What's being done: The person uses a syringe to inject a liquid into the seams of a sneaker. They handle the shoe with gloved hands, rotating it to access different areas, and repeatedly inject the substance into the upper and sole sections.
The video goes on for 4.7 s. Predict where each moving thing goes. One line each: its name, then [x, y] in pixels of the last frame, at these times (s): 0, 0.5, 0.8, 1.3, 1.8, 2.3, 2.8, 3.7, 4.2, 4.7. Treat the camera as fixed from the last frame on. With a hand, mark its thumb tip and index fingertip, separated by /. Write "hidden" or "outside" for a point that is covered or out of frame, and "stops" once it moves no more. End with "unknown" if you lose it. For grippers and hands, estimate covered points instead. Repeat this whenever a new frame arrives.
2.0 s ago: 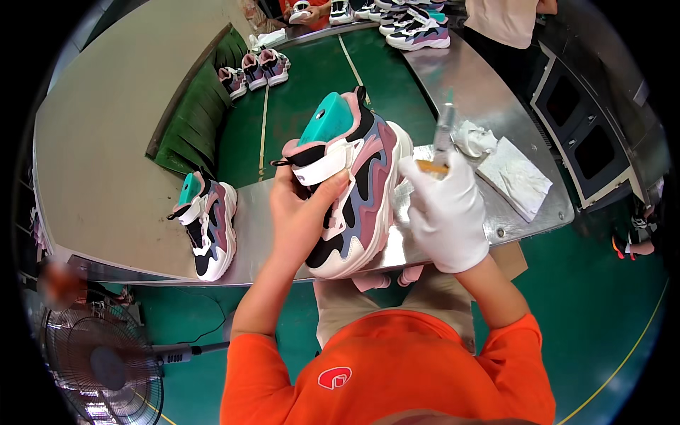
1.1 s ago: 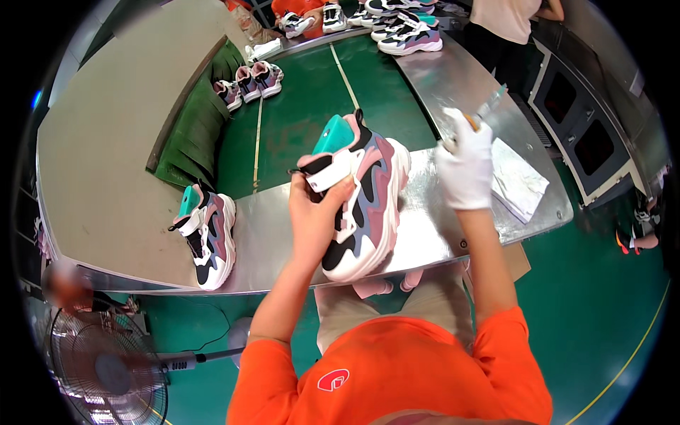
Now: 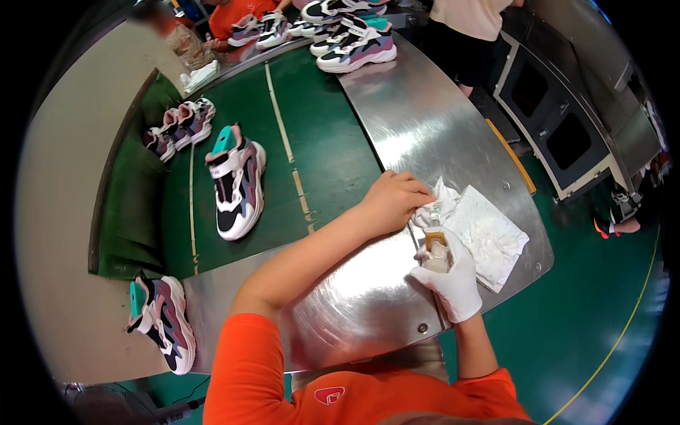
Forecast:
purple, black and white sneaker: [238, 183] [229, 173] [203, 168] stops
clear syringe with orange flange: [435, 232] [483, 263] [487, 269] [475, 275] [399, 343] [427, 305] [452, 291] [354, 422] outside outside
green syringe needle tip: [436, 204] [506, 230] [508, 237] [490, 242] [388, 305] [406, 266] [416, 241] hidden hidden hidden
left hand: [412, 204]/[430, 202] [260, 196]/[260, 172] [224, 167]/[222, 152] [342, 150]/[341, 135] [365, 306]/[398, 298] [421, 238]/[434, 266] [436, 244]/[425, 263] [371, 303]/[371, 256] [389, 256]/[391, 224] [256, 326]/[268, 315]
right hand: [412, 271]/[426, 234] [442, 292]/[476, 258] [442, 300]/[479, 266] [435, 309]/[470, 273] [437, 384]/[409, 345] [416, 329]/[422, 323] [437, 321]/[448, 308] outside/[371, 417] outside outside

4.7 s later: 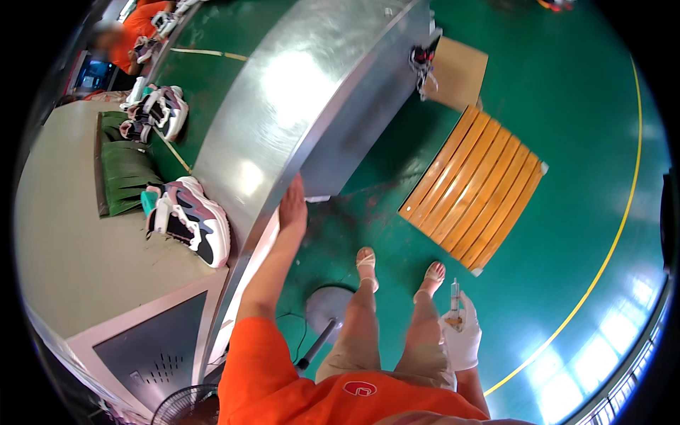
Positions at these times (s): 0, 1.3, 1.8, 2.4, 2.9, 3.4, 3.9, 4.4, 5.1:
clear syringe with orange flange: [455, 302] [405, 256] [422, 286] [291, 8] outside outside [282, 20] [370, 131] [379, 134]
white plastic jug: [317, 199] [319, 200] [336, 254] [253, 75] [265, 68] [278, 58] [284, 89] [279, 98] [279, 98]
left hand: [293, 198]/[295, 176] [312, 195]/[299, 199] [330, 272]/[314, 242] [218, 120]/[197, 67] [222, 108]/[203, 54] [235, 104]/[213, 49] [274, 124]/[237, 68] [346, 161]/[347, 142] [363, 109]/[382, 115]
right hand: [444, 321]/[462, 293] [402, 267]/[407, 249] [423, 305]/[428, 285] outside outside outside [309, 4]/outside [370, 152]/[378, 131] [402, 162]/[416, 120]

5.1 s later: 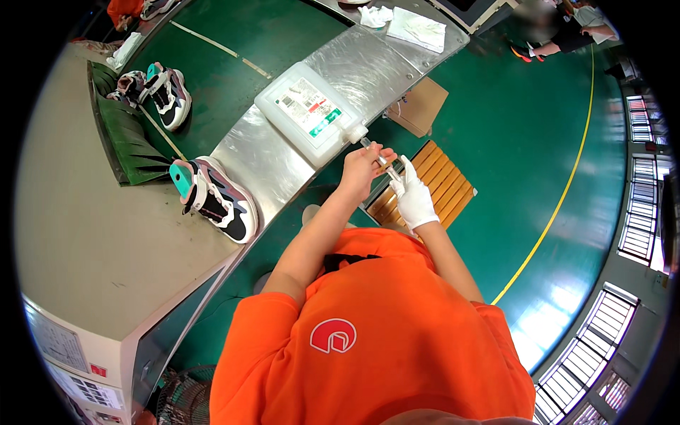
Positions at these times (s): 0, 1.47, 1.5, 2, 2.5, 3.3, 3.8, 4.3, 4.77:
clear syringe with orange flange: [380, 160] [367, 154] [367, 157] [448, 261] [433, 212] [442, 191] [428, 188] [436, 178] [464, 151]
white plastic jug: [309, 113] [304, 110] [306, 115] [356, 216] [314, 238] hidden hidden hidden hidden
left hand: [374, 142]/[382, 147] [321, 156]/[324, 119] [318, 156]/[323, 121] [358, 257]/[343, 202] [315, 242]/[306, 234] [260, 181]/[252, 187] [309, 234]/[306, 236] unknown
right hand: [394, 181]/[405, 156] [363, 174]/[374, 165] [363, 176]/[373, 169] [454, 272]/[459, 274] [436, 216]/[425, 219] [445, 197]/[433, 200] [429, 189]/[422, 191] [437, 181]/[427, 184] [463, 156]/[451, 153]

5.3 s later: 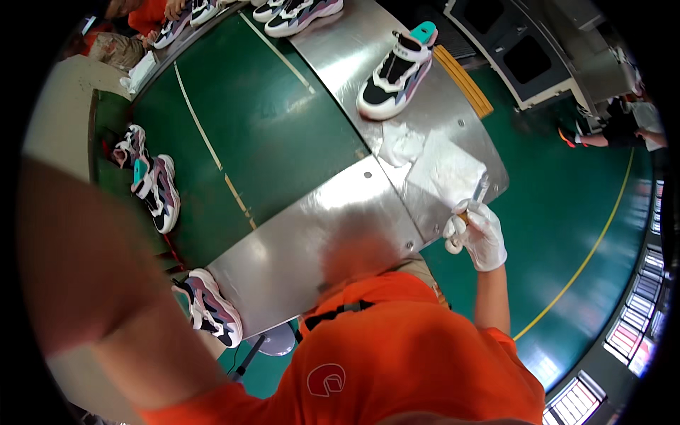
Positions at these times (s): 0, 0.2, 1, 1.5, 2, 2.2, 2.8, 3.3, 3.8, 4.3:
clear syringe with orange flange: [475, 200] [451, 188] [447, 216] [444, 234] [430, 224] [430, 202] [445, 161] [295, 207] [318, 227] [305, 225]
green syringe needle tip: hidden hidden hidden [390, 189] hidden hidden hidden hidden [337, 232] [330, 237]
left hand: [303, 234]/[366, 115] [411, 92]/[410, 80] [342, 350]/[341, 335] [381, 195]/[383, 183] [392, 163]/[382, 157] [395, 155]/[382, 151] [380, 189]/[378, 184] [307, 213]/[307, 210] [331, 236]/[330, 229] [326, 240]/[324, 238]
right hand: [474, 212]/[458, 211] [458, 194]/[446, 200] [437, 223]/[423, 220] [445, 247]/[432, 241] [430, 236]/[421, 233] [428, 215]/[422, 211] [443, 171]/[442, 168] [336, 225]/[326, 200] [330, 209]/[338, 218] [319, 242]/[303, 199]

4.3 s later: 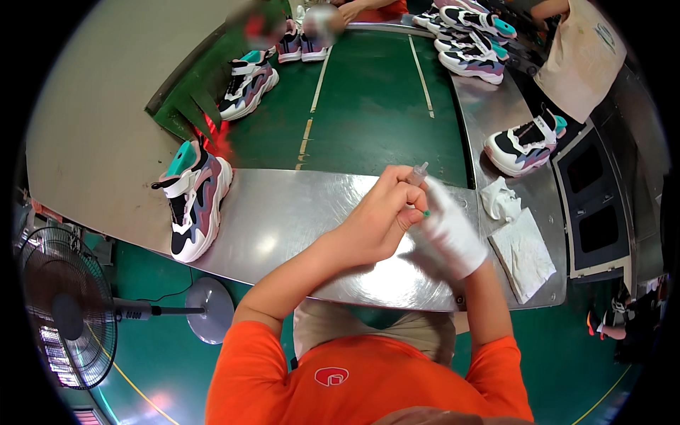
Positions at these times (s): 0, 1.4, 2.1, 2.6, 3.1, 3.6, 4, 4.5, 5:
clear syringe with orange flange: [412, 181] [413, 201] [395, 182] [399, 200] [397, 188] [400, 198] [434, 212] [455, 257] [520, 202]
green syringe needle tip: [426, 214] [381, 176] hidden hidden hidden hidden [401, 132] [466, 145] [559, 129]
left hand: [417, 215]/[418, 210] [366, 168]/[377, 165] [372, 139]/[391, 152] [372, 150]/[393, 165] [372, 145]/[391, 159] [374, 147]/[393, 149] [412, 150]/[437, 141] [449, 210]/[490, 184] [416, 184]/[437, 163]
right hand: [408, 212]/[411, 174] [433, 227]/[419, 194] [423, 217]/[405, 179] [412, 233]/[401, 193] [402, 214]/[410, 181] [415, 218]/[395, 205] [478, 292]/[450, 182] [425, 343]/[449, 204] [468, 262]/[499, 230]

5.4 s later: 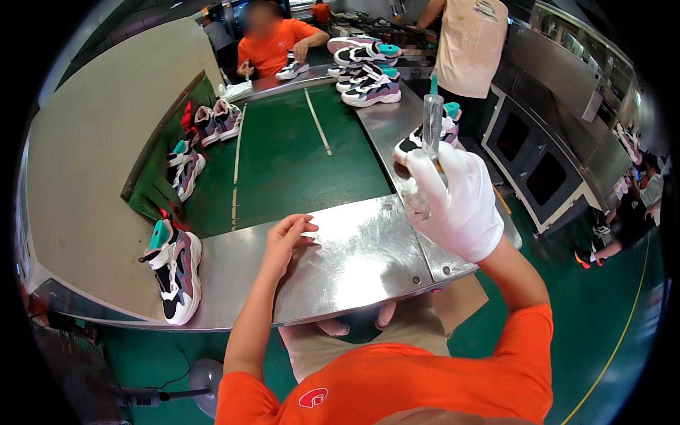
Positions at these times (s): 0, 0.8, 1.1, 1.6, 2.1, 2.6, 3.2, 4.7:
clear syringe with orange flange: [429, 143] [462, 201] [472, 254] [458, 244] [455, 245] [462, 267] [459, 262] [326, 235]
green syringe needle tip: [433, 84] [470, 157] [465, 230] [455, 201] [453, 204] [462, 233] [461, 229] [295, 245]
crumpled white tissue: [422, 192] [422, 192] [422, 192] [455, 188] [451, 190] [448, 186] stops
purple, black and white sneaker: [441, 132] [441, 132] [441, 132] [441, 132] [441, 132] [442, 132] [402, 129] [296, 273]
left hand: [301, 219]/[310, 218] [316, 234]/[321, 234] [403, 214]/[411, 200] [441, 181]/[448, 196] [443, 191]/[441, 196] [439, 169]/[453, 149] [395, 112]/[409, 106] [316, 302]/[317, 288]
right hand: [424, 187]/[410, 156] [447, 252]/[460, 191] [481, 305]/[472, 255] [458, 289]/[458, 243] [448, 298]/[455, 245] [448, 318]/[460, 266] [441, 313]/[456, 257] [354, 205]/[331, 231]

